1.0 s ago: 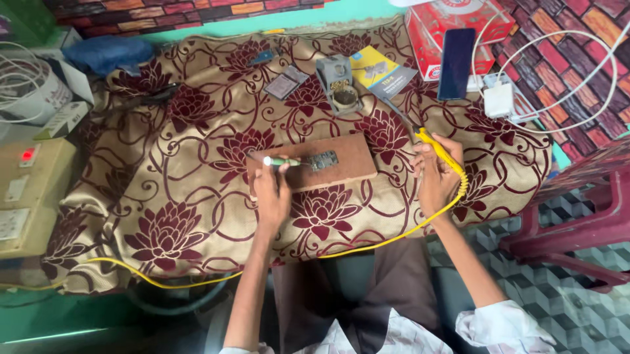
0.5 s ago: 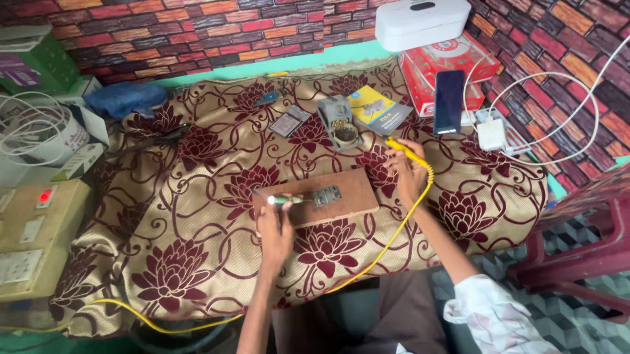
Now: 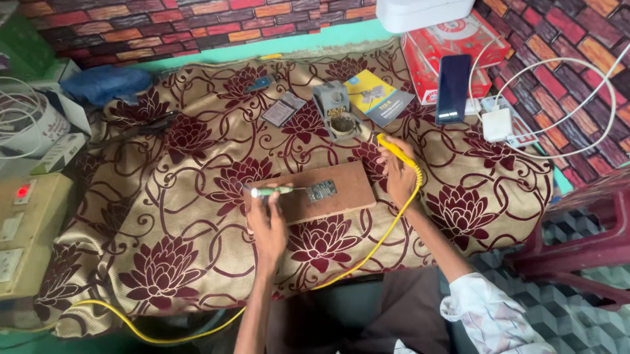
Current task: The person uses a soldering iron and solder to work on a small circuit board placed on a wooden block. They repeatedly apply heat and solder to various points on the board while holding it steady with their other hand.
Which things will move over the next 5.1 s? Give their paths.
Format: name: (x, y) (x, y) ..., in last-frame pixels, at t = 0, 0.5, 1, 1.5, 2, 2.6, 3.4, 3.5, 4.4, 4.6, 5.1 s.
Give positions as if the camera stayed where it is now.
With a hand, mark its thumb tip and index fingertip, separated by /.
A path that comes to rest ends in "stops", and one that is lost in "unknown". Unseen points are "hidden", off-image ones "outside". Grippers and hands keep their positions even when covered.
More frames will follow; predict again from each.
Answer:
yellow soldering iron: (384, 141) (382, 144) (374, 142) (371, 139) (400, 173) (398, 176) (389, 178) (391, 179) (404, 182) (401, 183) (390, 183)
green screwdriver with white cap: (272, 191) (295, 190) (293, 191) (290, 191) (286, 189) (276, 201) (289, 196) (288, 197) (282, 197) stops
left hand: (272, 198)/(278, 187) (293, 201)/(301, 187) (295, 208)/(298, 188) (293, 206)/(294, 186) (288, 207)/(288, 188) (280, 206)/(281, 199) (293, 208)/(290, 198) (292, 208)/(286, 198) (291, 202)/(288, 194) (290, 203)/(288, 200) (290, 206)/(290, 200)
right hand: (388, 148)/(386, 136) (389, 153)/(387, 141) (379, 152)/(377, 138) (378, 144)/(374, 131) (433, 166)/(408, 163) (431, 165)/(406, 166) (416, 167)/(396, 170) (419, 168)/(400, 170) (440, 173)/(417, 172) (432, 170)/(413, 174) (417, 172)/(400, 172)

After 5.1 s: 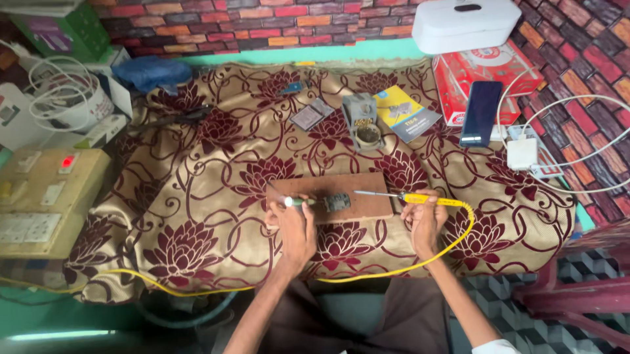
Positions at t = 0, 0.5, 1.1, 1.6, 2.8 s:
yellow soldering iron: (407, 198) (401, 207) (403, 209) (402, 213) (388, 214)
right hand: (435, 191)/(418, 189) (430, 198)/(412, 199) (431, 199)/(415, 202) (429, 206)/(415, 209) (402, 200)/(408, 221)

